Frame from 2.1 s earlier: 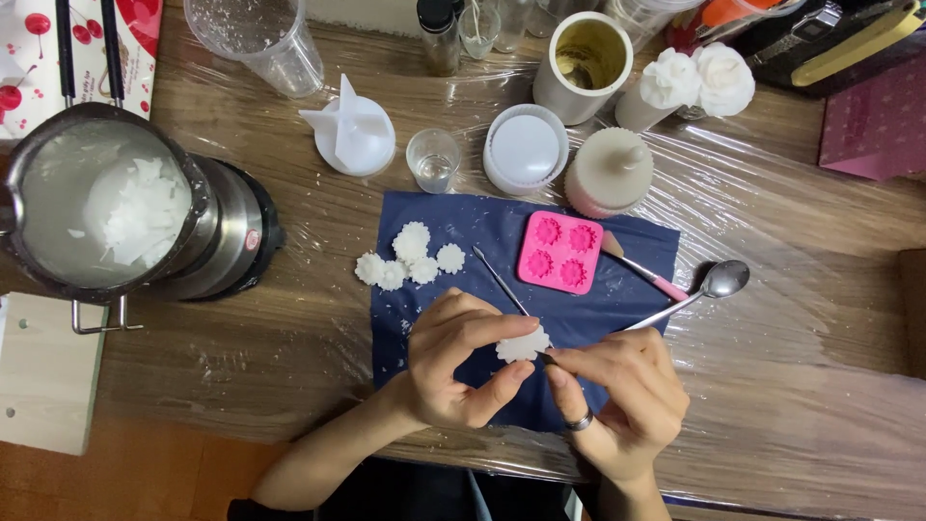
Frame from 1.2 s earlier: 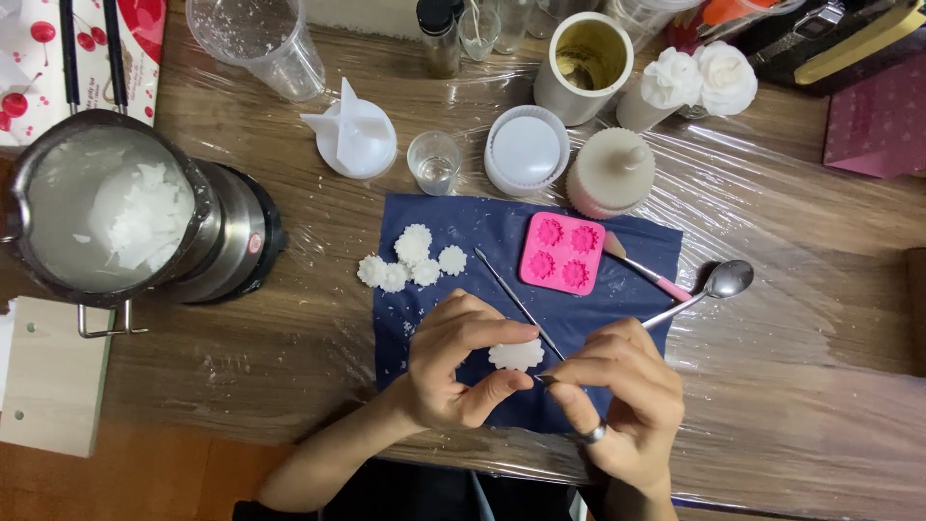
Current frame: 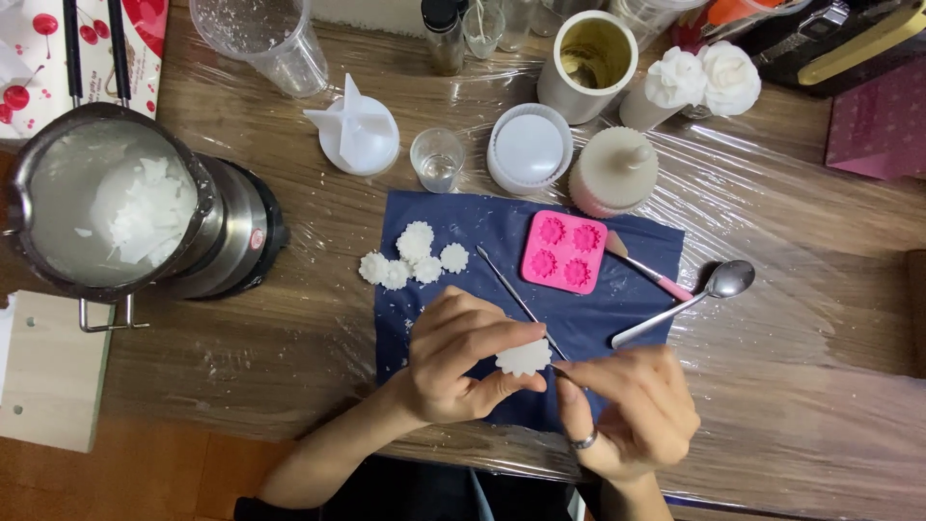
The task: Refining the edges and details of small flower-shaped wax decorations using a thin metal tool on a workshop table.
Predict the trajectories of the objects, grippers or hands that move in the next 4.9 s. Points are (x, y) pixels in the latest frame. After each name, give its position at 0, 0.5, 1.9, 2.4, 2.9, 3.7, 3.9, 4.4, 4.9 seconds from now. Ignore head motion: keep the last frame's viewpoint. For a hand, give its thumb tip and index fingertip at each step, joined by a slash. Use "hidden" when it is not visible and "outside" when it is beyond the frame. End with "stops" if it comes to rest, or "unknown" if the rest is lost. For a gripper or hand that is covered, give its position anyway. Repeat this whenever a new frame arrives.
white wax flower: (524, 356) (526, 355) (531, 356) (538, 360) (524, 347) (535, 333) (520, 318) (521, 330) (515, 338)
small flat metal blade: (556, 368) (549, 370) (550, 363) (550, 366) (563, 376) (556, 370) (580, 367) (554, 350) (561, 358)
left hand: (544, 383)/(534, 326) (547, 379)/(537, 329) (545, 376)/(546, 328) (548, 381)/(555, 330) (536, 369)/(532, 323) (547, 360)/(540, 357) (519, 338)/(529, 327) (537, 354)/(529, 300) (529, 368)/(511, 312)
right hand: (566, 376)/(565, 372) (558, 377)/(556, 371) (559, 371)/(557, 368) (560, 377)/(558, 375) (567, 377)/(572, 378) (566, 383)/(564, 385) (587, 372)/(580, 379) (566, 355)/(563, 350) (574, 363)/(575, 356)

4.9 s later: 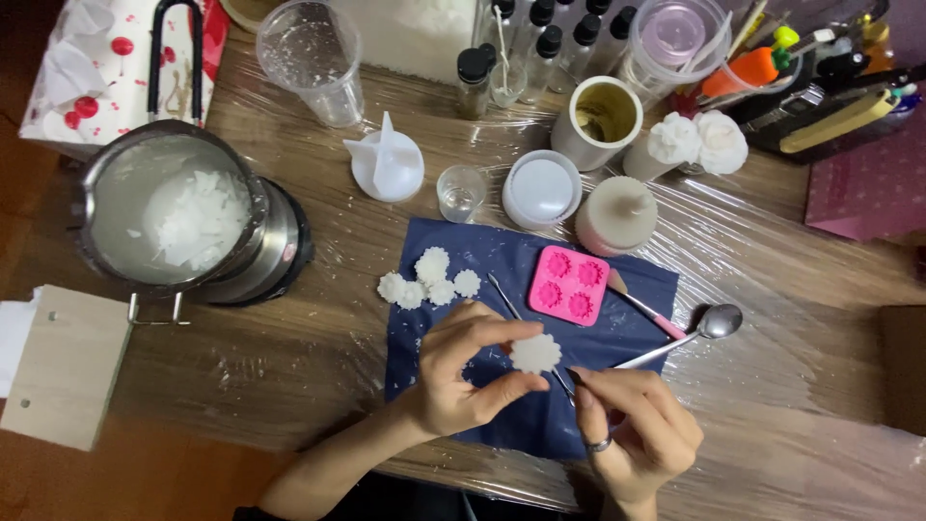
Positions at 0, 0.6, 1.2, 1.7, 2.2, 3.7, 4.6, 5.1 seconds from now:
white wax flower: (535, 353) (532, 366) (532, 371) (535, 369) (536, 364) (543, 371) (548, 372) (551, 376)
small flat metal blade: (573, 376) (581, 388) (579, 388) (573, 383) (568, 377) (567, 397) (568, 387) (568, 389)
left hand: (547, 381)/(533, 329) (557, 401)/(523, 348) (558, 404)/(527, 355) (557, 405)/(534, 349) (556, 396)/(532, 344) (538, 404)/(556, 350) (549, 404)/(553, 352) (551, 409)/(557, 357)
right hand: (584, 381)/(586, 375) (603, 371)/(604, 376) (606, 377)/(607, 383) (595, 383)/(597, 384) (590, 378)/(591, 379) (570, 404)/(573, 410) stops

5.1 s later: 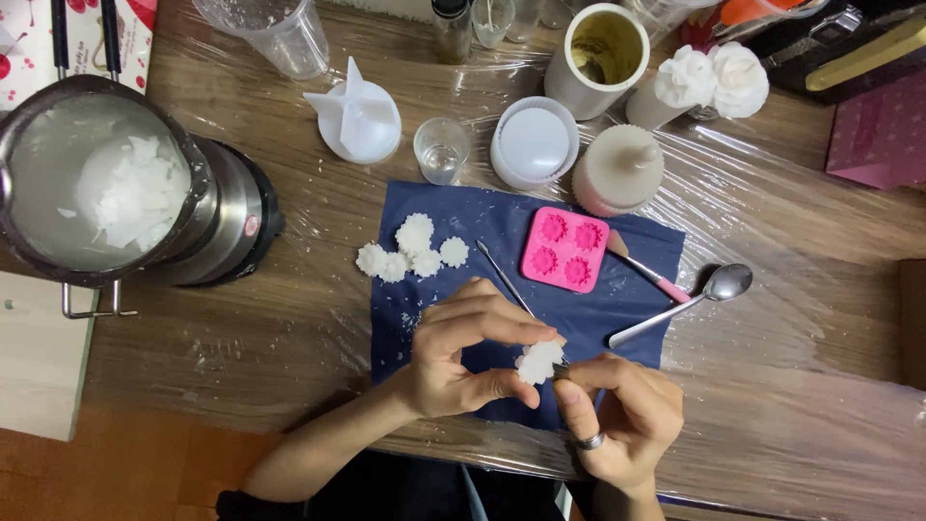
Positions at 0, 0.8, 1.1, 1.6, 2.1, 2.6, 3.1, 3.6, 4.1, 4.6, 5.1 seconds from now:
white wax flower: (540, 362) (532, 354) (527, 355) (531, 356) (535, 359) (533, 360) (519, 341) (509, 330) (489, 346) (516, 323) (519, 324)
small flat metal blade: (560, 370) (565, 380) (561, 384) (549, 372) (549, 367) (550, 363) (553, 377) (564, 364) (580, 345) (583, 366) (572, 346)
left hand: (539, 400)/(547, 339) (525, 390)/(542, 334) (525, 391)/(535, 334) (534, 396)/(535, 334) (542, 399)/(534, 340) (549, 403)/(525, 339) (500, 356)/(530, 322) (489, 348)/(524, 311) (475, 373)/(491, 318) (503, 342)/(522, 305) (498, 333)/(538, 305)
right hand: (564, 383)/(564, 389) (570, 389)/(571, 391) (568, 385)/(570, 385) (560, 375)/(567, 373) (563, 380)/(566, 368) (563, 369)/(567, 362) (562, 384)/(557, 371) (564, 377)/(611, 347) (584, 351)/(618, 338) (583, 369)/(589, 371) (579, 350)/(585, 366)

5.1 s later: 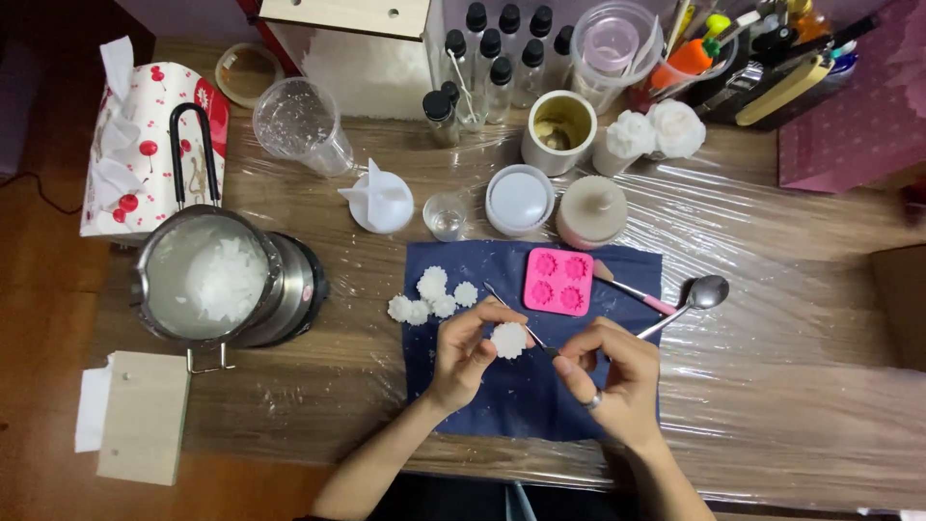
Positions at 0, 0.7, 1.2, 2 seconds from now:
white wax flower: (509, 340) (516, 321) hidden hidden
left hand: (490, 346)/(525, 325) (521, 325)/(528, 302) (528, 331)/(528, 334) (520, 311)/(523, 287)
right hand: (557, 354)/(567, 368) (559, 360)/(559, 358) (566, 350)/(566, 348) (514, 356)/(523, 324)

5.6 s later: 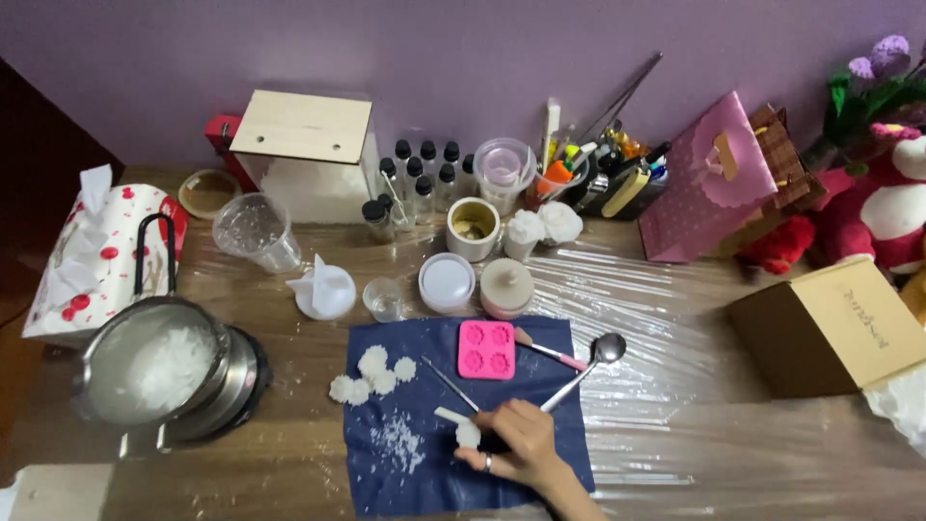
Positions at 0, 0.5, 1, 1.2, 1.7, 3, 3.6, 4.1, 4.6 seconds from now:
white wax flower: (467, 434) (471, 430) (468, 436) (473, 435) (457, 403) (429, 376) (430, 373) (422, 378) (418, 382)
small flat metal blade: (450, 415) (455, 412) (456, 411) (454, 414) hidden (457, 418) (464, 404) (471, 392) (472, 391)
right hand: (455, 453)/(475, 424) (457, 448)/(480, 421) (454, 454)/(478, 424) (461, 447)/(485, 419) (453, 414)/(462, 386) (479, 423)/(477, 423) (490, 394)/(488, 389) (478, 391)/(493, 391) (472, 389)/(490, 385)

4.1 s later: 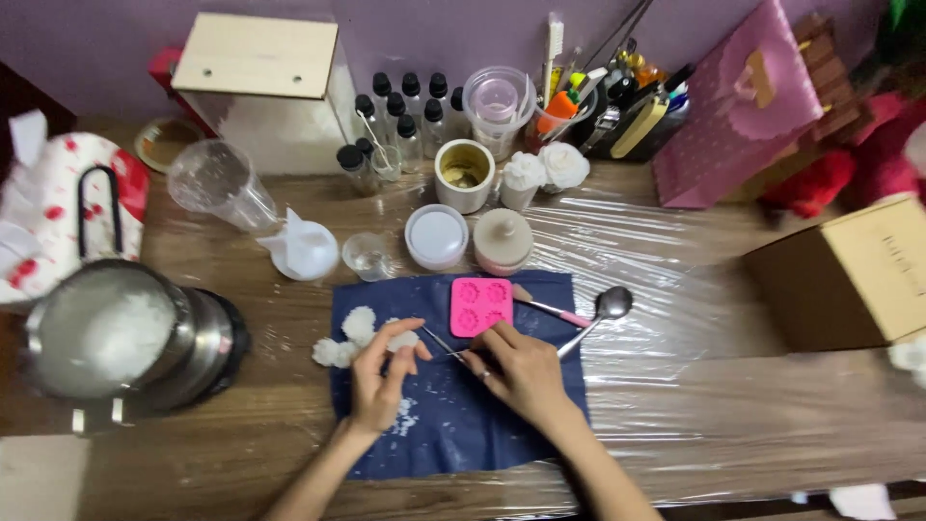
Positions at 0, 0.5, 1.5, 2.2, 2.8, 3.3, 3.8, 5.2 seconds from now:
white wax flower: (402, 342) (397, 347) (421, 343) (440, 357) (434, 352) (433, 355) (437, 358) (440, 354)
small flat metal blade: (457, 355) (459, 353) (479, 341) (480, 358) (464, 376) (474, 374) (466, 373) (466, 372)
left hand: (406, 345)/(422, 324) (399, 351)/(418, 330) (433, 358)/(427, 324) (454, 384)/(434, 339) (446, 368)/(434, 330) (446, 375)/(431, 339) (449, 375)/(434, 341) (446, 368)/(438, 335)
right hand: (465, 354)/(481, 352) (458, 351)/(478, 347) (477, 352)/(485, 353) (487, 361)/(489, 363) (469, 380)/(476, 381) (478, 379)/(485, 381) (468, 379)/(476, 375) (469, 375)/(475, 372)

